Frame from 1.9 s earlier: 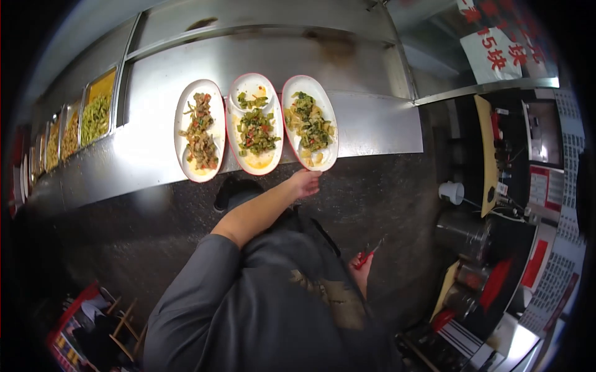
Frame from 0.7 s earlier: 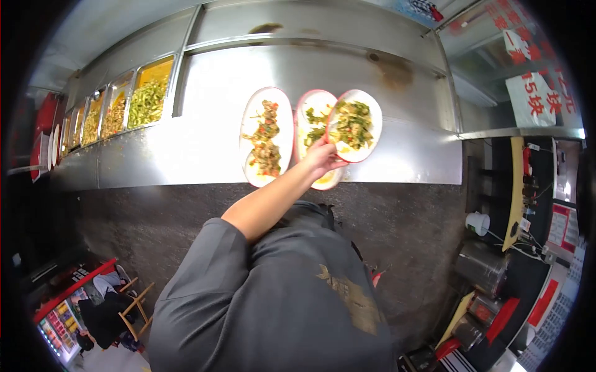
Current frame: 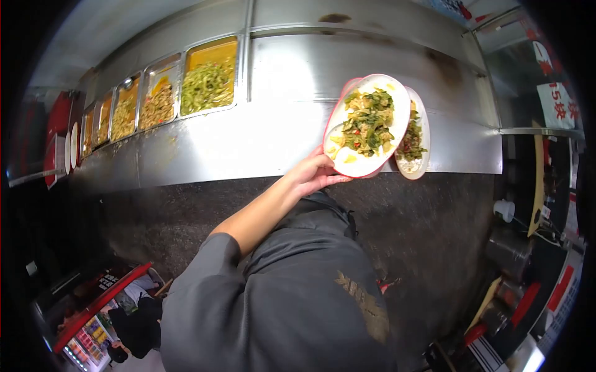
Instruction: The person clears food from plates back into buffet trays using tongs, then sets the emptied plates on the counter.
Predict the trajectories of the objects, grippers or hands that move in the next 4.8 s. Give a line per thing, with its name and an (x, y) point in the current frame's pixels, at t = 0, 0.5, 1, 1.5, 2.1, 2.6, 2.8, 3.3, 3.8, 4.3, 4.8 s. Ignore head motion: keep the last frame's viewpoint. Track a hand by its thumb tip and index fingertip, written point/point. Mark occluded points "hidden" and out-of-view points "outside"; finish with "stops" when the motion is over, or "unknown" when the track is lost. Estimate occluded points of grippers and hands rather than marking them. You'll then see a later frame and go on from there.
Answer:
white oval plate with red rim: (367, 126) (232, 166) (168, 175) (120, 185) (95, 195) (97, 171) (96, 165) (94, 158) (96, 153) stops
metal tongs with red handles: (386, 286) (325, 300) (289, 294) (230, 265) (172, 240) (116, 169) (96, 161) (99, 144) (95, 136) (107, 122) (117, 123)
portion of stir-fried greens and cabbage: (366, 123) (232, 164) (167, 172) (119, 182) (95, 194) (96, 170) (96, 163) (94, 157) stops
left hand: (334, 165)/(339, 139) (213, 209)/(220, 185) (153, 210)/(163, 187) (115, 214)/(120, 196) (96, 223)/(98, 209) (92, 198)/(96, 185) (90, 192)/(95, 178) (87, 187)/(91, 174) stops
right hand: (388, 285)/(378, 279) (333, 295)/(324, 290) (293, 295)/(286, 289) (233, 271)/(226, 263) (173, 252)/(173, 245) (114, 186)/(121, 179) (95, 173)/(100, 161) (101, 151)/(104, 143) (98, 145)/(101, 139) (108, 130)/(113, 123) (118, 131)/(125, 126)

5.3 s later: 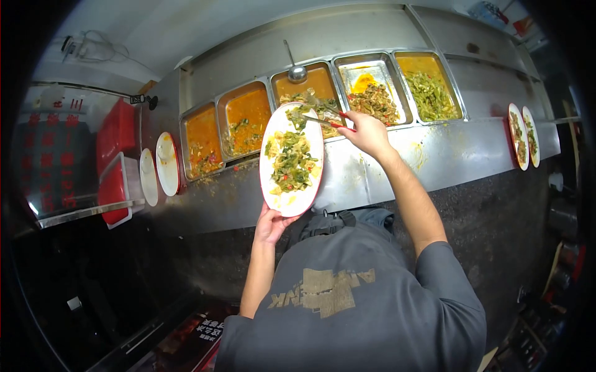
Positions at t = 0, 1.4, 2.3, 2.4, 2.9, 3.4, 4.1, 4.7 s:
metal tongs with red handles: (328, 116) (328, 145) (324, 127) (322, 123) (316, 115) (327, 107) (323, 117) (328, 105)
right hand: (341, 130)/(346, 117) (348, 157)/(349, 142) (338, 137)/(340, 126) (337, 135)/(340, 123) (333, 125)/(334, 115) (336, 117)/(341, 112) (337, 128)/(339, 118) (337, 117)/(341, 109)

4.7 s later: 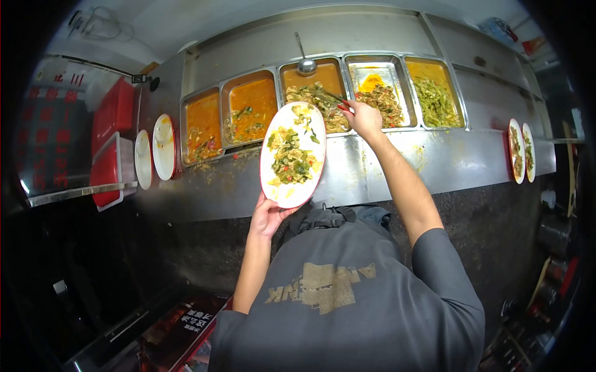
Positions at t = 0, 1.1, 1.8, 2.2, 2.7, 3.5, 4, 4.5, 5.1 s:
white oval plate with red rim: (293, 154) (294, 144) (299, 144) (298, 145) (296, 139) stops
metal tongs with red handles: (337, 100) (329, 143) (333, 125) (331, 130) (331, 149) (330, 131) (326, 152) (333, 162) (327, 147)
portion of stir-fried greens and cabbage: (292, 155) (292, 146) (298, 144) (298, 144) (297, 136) (298, 117) (303, 115) stops
left hand: (278, 203)/(276, 180) (278, 192)/(276, 169) (279, 194)/(279, 170) (279, 195)/(278, 171) (278, 185)/(277, 162) (279, 179)/(278, 155) (282, 178)/(281, 154) (281, 179)/(278, 153) (281, 182)/(279, 158)
right hand: (345, 113)/(349, 106) (347, 156)/(345, 139) (350, 140)/(352, 127) (347, 147)/(350, 126) (349, 163)/(345, 138) (349, 150)/(350, 126) (335, 167)/(337, 141) (351, 178)/(347, 151) (344, 162)/(340, 134)

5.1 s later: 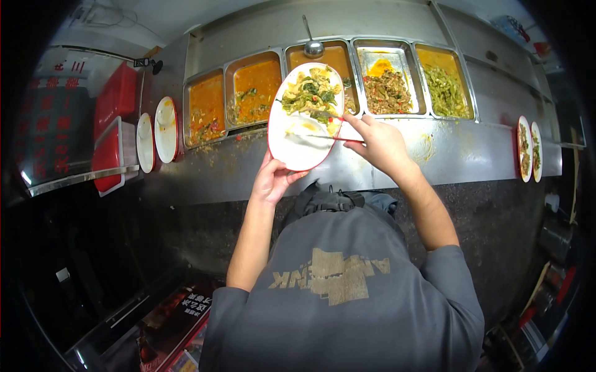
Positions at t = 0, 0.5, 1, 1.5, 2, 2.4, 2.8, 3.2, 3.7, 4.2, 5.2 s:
metal tongs with red handles: (335, 128) (359, 121) (352, 105) (355, 106) (353, 95) (355, 89) (351, 96) (349, 91) (350, 78) (336, 97) (354, 77)
portion of stir-fried greens and cabbage: (311, 96) (307, 97) (309, 95) (311, 98) (313, 90) (312, 91) (315, 89) (319, 86) (327, 82) stops
left hand: (286, 164)/(284, 139) (284, 164)/(281, 138) (284, 169)/(282, 144) (289, 162)/(286, 141) (288, 153)/(287, 137) (286, 154)/(286, 138) (290, 149)/(287, 131) (289, 148)/(287, 132) (290, 151)/(291, 139) (290, 155)/(287, 136) (287, 165)/(283, 139)
right hand: (352, 145)/(349, 116) (390, 141)/(388, 114) (370, 125)/(376, 104) (364, 120)/(369, 105) (359, 107)/(364, 97) (358, 98)/(364, 86) (362, 110)/(366, 96) (356, 101)/(361, 86) (356, 89)/(359, 78) (349, 109)/(347, 90) (367, 91)/(371, 78)

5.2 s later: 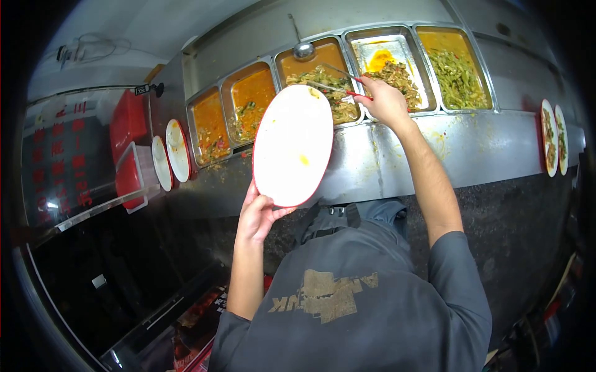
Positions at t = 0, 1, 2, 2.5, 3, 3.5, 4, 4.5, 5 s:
white oval plate with red rim: (293, 146) (300, 151) (281, 134) (271, 102) (283, 144) (243, 179) (191, 223) (182, 225) (176, 207)
metal tongs with red handles: (342, 84) (331, 100) (340, 84) (335, 58) (354, 80) (336, 99) (300, 167) (257, 183) (267, 197)
left hand: (272, 200)/(270, 170) (276, 207)/(274, 176) (260, 189)/(249, 152) (245, 143)/(245, 100) (258, 198)/(257, 172) (235, 224)/(235, 205) (196, 254)/(196, 242) (190, 251)/(192, 243) (182, 232)/(184, 226)
right hand: (358, 99)/(362, 81) (348, 112)/(347, 89) (356, 96)/(359, 81) (348, 71)/(351, 57) (368, 95)/(371, 82) (344, 113)/(352, 100) (302, 188)/(315, 178) (259, 202)/(270, 192) (267, 217)/(280, 207)

